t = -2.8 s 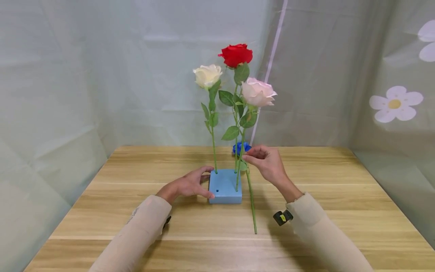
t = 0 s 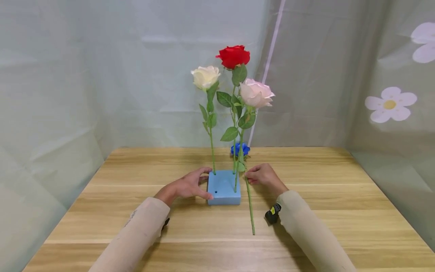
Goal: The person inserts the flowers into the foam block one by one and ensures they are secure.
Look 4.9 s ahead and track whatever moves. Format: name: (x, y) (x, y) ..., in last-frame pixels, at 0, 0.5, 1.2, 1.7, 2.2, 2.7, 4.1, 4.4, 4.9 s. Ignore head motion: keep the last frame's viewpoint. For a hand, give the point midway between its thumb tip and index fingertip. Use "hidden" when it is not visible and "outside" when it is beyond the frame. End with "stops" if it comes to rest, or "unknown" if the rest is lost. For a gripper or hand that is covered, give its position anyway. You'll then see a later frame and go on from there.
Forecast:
blue artificial rose: (245, 175) (245, 176) (254, 174) (258, 167) (262, 156) (271, 143) (280, 118) (277, 113) (254, 118)
right hand: (239, 176) (238, 178) (247, 174) (251, 168) (256, 161) (264, 149) (271, 131) (267, 129) (249, 137)

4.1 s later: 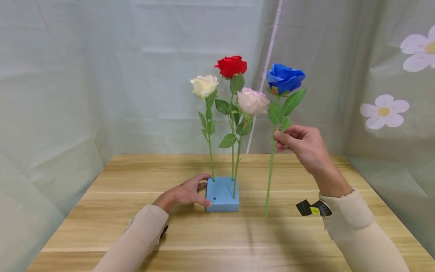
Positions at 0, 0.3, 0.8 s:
blue artificial rose: (275, 124) (273, 119) (250, 124)
right hand: (268, 137) (264, 135) (246, 143)

